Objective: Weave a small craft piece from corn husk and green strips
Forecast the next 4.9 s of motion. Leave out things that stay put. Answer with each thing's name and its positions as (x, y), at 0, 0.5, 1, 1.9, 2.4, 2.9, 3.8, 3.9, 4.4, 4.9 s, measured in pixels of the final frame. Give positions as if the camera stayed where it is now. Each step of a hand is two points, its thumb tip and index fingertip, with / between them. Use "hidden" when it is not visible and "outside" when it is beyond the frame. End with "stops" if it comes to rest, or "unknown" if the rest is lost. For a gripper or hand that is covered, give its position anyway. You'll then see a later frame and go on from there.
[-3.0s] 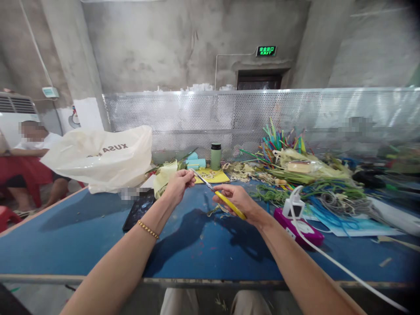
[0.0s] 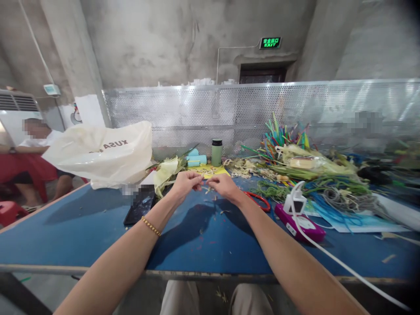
yellow and red handled scissors: (253, 199) (253, 199) (253, 199) (244, 198) (228, 176) (218, 186) (218, 186) (217, 186) (236, 194) (237, 200)
small corn husk strip: (205, 179) (204, 176) (206, 176) (198, 178) (193, 173) (192, 170) (192, 170) (192, 170) (197, 173) (204, 174)
star-shaped woven husk piece: (210, 190) (207, 201) stops
left hand: (206, 177)/(203, 181) (209, 180)/(205, 187) (210, 178)/(208, 181) (200, 178)/(200, 180) (196, 174)/(194, 175) (196, 170)/(193, 171) (195, 172)/(193, 172) (195, 172)/(193, 172) (200, 175)/(199, 174) (206, 176)/(203, 177)
right hand: (210, 185)/(206, 186) (206, 177)/(207, 182) (208, 174)/(210, 180) (245, 199)/(243, 198) (219, 176)/(222, 175) (205, 189)/(209, 183) (203, 188)/(208, 184) (202, 188)/(208, 185) (234, 194)/(234, 189) (204, 175)/(203, 176)

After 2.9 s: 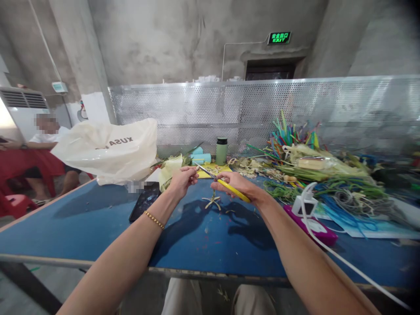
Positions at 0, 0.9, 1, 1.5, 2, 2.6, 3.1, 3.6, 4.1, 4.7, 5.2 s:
yellow and red handled scissors: (226, 186) (225, 186) (224, 186) (242, 194) (244, 200) stops
small corn husk strip: (198, 169) (198, 169) (198, 169) (202, 172) (210, 173) (226, 170) (220, 172) (219, 169) (217, 172) hidden hidden
star-shaped woven husk piece: (213, 200) (213, 200) (213, 200) (213, 200) (213, 200) (216, 201) (203, 200) (210, 178) (212, 179) stops
left hand: (202, 169)/(199, 170) (200, 170)/(199, 171) (200, 170)/(199, 170) (206, 174)/(204, 173) (212, 175)/(209, 176) (215, 195)/(226, 198) (201, 198)/(204, 203) (214, 180)/(210, 178) (217, 182)/(216, 180) stops
right hand: (210, 188)/(214, 182) (208, 187)/(214, 184) (208, 187)/(214, 184) (240, 194)/(239, 189) (210, 174)/(209, 175) (225, 166)/(227, 168) (217, 171)/(222, 171) (219, 170)/(218, 170) (218, 174)/(215, 174) (217, 177)/(215, 179) (216, 176)/(212, 178)

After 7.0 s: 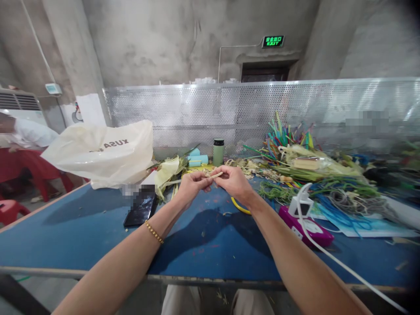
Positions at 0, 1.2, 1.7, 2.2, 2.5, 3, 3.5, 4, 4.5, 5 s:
left hand: (215, 179)/(213, 182) (216, 181)/(215, 183) (213, 177)/(210, 181) (212, 176)/(210, 181) (211, 177)/(210, 179) (210, 176)/(210, 179) (209, 176)/(209, 178) (207, 173)/(205, 177) (211, 173)/(210, 182) (213, 177)/(213, 180)

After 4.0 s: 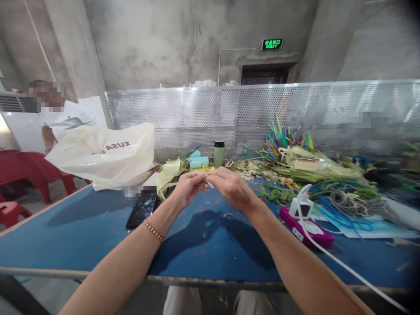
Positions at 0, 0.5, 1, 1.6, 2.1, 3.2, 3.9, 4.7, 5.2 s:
star-shaped woven husk piece: (207, 178) (211, 178) (213, 179) (215, 182) (215, 182) (211, 178) (213, 177) stops
left hand: (208, 175)/(206, 179) (212, 175)/(211, 184) (214, 178)/(214, 182) (216, 183)/(212, 187) (217, 184)/(213, 187) (213, 181)/(211, 184) (218, 181)/(215, 185) (222, 184)/(220, 191) (221, 184)/(218, 190)
right hand: (211, 180)/(206, 183) (211, 174)/(214, 183) (212, 176)/(216, 183) (211, 181)/(216, 187) (214, 183)/(215, 189) (214, 175)/(212, 179) (215, 175)/(215, 174) stops

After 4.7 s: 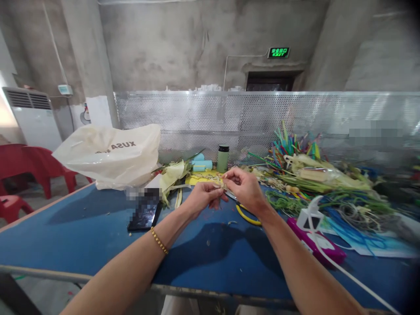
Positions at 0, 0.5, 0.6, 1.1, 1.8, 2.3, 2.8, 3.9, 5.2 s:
left hand: (228, 191)/(226, 198) (227, 191)/(223, 196) (228, 191)/(225, 198) (227, 184)/(223, 189) (224, 184)/(221, 189) (226, 185)/(220, 189) (221, 183)/(216, 186) (226, 186)/(221, 190) (227, 186)/(222, 191)
right hand: (223, 180)/(223, 180) (222, 181)/(221, 181) (222, 181)/(221, 181) (220, 182)/(221, 182) (221, 180)/(222, 181) (221, 181)/(221, 181) (221, 178)/(220, 177) (223, 190)/(222, 193) (224, 191)/(225, 193)

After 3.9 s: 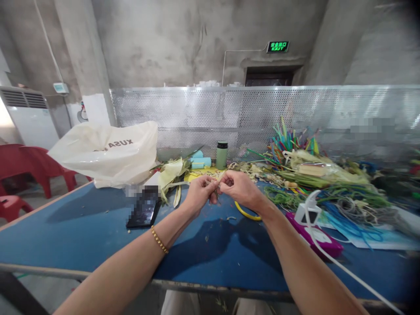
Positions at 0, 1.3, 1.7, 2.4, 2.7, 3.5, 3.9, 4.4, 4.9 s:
star-shaped woven husk piece: (217, 182) (219, 183) (220, 183) (205, 181) (200, 181) (212, 183) stops
thin husk thread: hidden hidden hidden hidden (171, 157) (213, 179) stops
right hand: (221, 186)/(221, 188) (223, 187)/(223, 189) (223, 188)/(225, 190) (177, 160)/(175, 158) (174, 156)/(172, 158) (213, 178)/(217, 183) (215, 178)/(219, 185) (216, 179)/(218, 183) (217, 181)/(218, 184)

